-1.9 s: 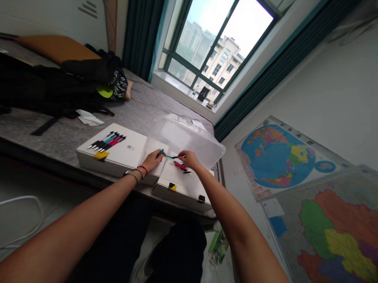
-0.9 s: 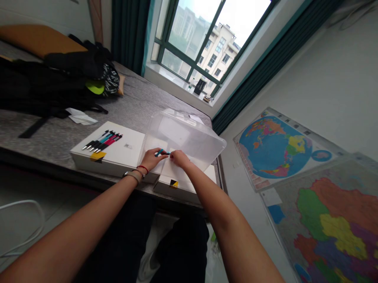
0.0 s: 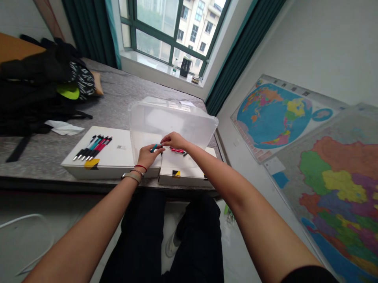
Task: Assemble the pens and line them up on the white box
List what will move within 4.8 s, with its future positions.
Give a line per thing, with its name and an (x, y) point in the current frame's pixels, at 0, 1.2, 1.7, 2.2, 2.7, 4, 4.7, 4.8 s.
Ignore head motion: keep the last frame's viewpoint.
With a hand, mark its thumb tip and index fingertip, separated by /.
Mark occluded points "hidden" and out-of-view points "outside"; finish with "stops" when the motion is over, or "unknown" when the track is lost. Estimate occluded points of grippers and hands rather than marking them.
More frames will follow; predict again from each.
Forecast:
thin white pen refill: hidden hidden (178, 145) (180, 147) hidden (174, 142) (171, 139) (172, 137)
right hand: (163, 145)/(161, 144) (170, 144)/(168, 146) (177, 141)/(173, 138) (181, 146)/(178, 146) (176, 172)/(176, 171) (174, 135)/(170, 138) (167, 134)/(165, 142) (167, 133)/(165, 141)

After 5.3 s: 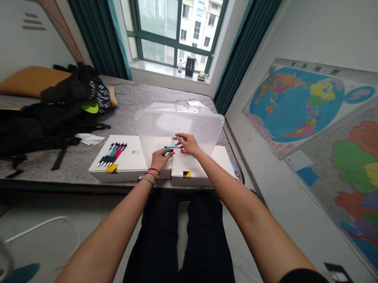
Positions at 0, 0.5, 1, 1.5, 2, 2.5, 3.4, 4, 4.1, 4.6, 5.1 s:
teal pen with black grip: (166, 153) (167, 152) (167, 152) (167, 151) (168, 151) (165, 150) (170, 153) (179, 154) stops
right hand: (177, 139)/(174, 135) (176, 144)/(173, 137) (174, 147)/(171, 133) (174, 153)/(175, 143) (175, 156)/(174, 151) (184, 155)/(181, 150) (184, 156)/(182, 152) (184, 154)/(183, 154) (184, 154)/(183, 154) (184, 156)/(185, 153) (184, 151)/(183, 157)

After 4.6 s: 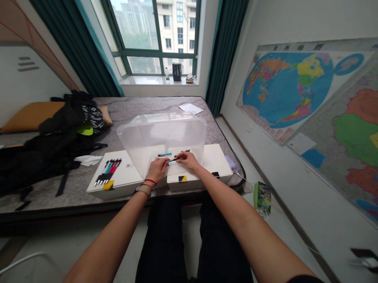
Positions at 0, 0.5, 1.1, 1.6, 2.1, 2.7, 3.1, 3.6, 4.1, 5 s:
teal pen with black grip: (172, 160) (171, 159) (170, 159) (170, 159) (168, 159) (157, 154) (156, 156) (153, 156) (158, 156) (160, 156)
left hand: (168, 162)/(171, 160) (168, 162)/(169, 160) (168, 162)/(168, 159) (169, 162)/(169, 160) (167, 161)/(161, 151) (158, 155)/(161, 155) (158, 156)/(162, 157) (155, 156)/(159, 158) (161, 158)/(163, 161) (162, 158)/(164, 159)
right hand: (176, 161)/(177, 158) (175, 156)/(177, 162) (176, 158)/(178, 160) (176, 158)/(177, 159) (176, 159)/(176, 160) (181, 147)/(180, 148) (182, 150)/(180, 150) (182, 151)/(180, 151) unknown

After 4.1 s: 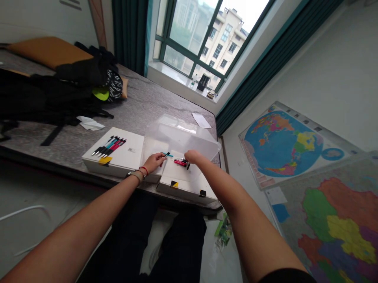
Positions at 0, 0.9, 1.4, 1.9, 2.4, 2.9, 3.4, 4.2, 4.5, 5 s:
teal pen with black grip: (164, 156) (165, 156) (165, 156) (164, 157) (164, 157) (166, 157) (169, 160) (171, 162) stops

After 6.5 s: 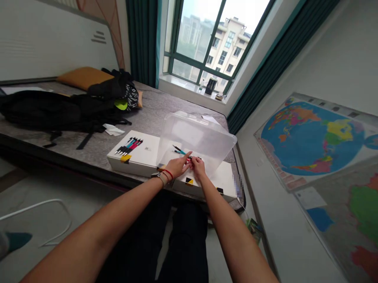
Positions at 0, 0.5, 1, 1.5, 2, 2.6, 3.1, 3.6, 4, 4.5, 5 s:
teal pen with black grip: (181, 152) (178, 159) (130, 142) (142, 144) (137, 150) stops
blue pen barrel with black grip: (179, 153) (179, 153) (179, 153) (179, 153) (179, 153) (184, 152) (176, 149) (175, 149) (174, 150) (171, 153) (173, 154)
left hand: (189, 165)/(190, 153) (187, 171)/(190, 164) (140, 143)/(137, 138) (147, 148)/(145, 147) (175, 151)/(175, 147) (182, 152)/(182, 154) (179, 153)/(179, 151) (177, 153)/(176, 151) (176, 153)/(175, 152) (177, 154)/(177, 155) (179, 156)/(179, 156)
right hand: (192, 156)/(191, 161) (194, 155)/(190, 162) (192, 157)/(190, 162) (190, 158)/(189, 162) (188, 158)/(187, 164) (187, 158)/(185, 164) (189, 158)/(187, 164) (196, 149)/(195, 151) (198, 156)/(195, 154) (198, 157)/(197, 157) (199, 156)/(198, 156)

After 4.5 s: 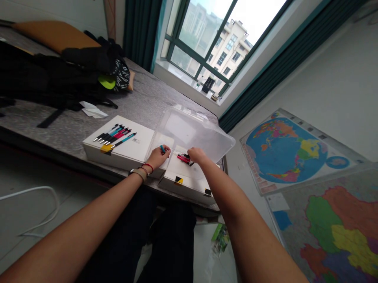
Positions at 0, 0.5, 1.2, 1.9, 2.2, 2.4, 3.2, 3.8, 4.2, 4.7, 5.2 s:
left hand: (171, 151)/(170, 153) (172, 154)/(171, 153) (173, 152)/(172, 153) (174, 154)/(173, 153) (174, 155)/(174, 154) (174, 155)/(174, 153) (178, 157)/(176, 154) (179, 159)/(177, 156) (178, 157)/(175, 157) (178, 157)/(175, 158) (177, 153)/(174, 156)
right hand: (191, 157)/(190, 157) (192, 156)/(191, 156) (180, 153)/(179, 153) (191, 157)/(189, 156) (191, 158)/(190, 159) (191, 158)/(190, 158) (179, 157)/(179, 156) (181, 155)/(179, 158) (181, 154)/(176, 161) (180, 154)/(177, 161) (177, 155)/(173, 160)

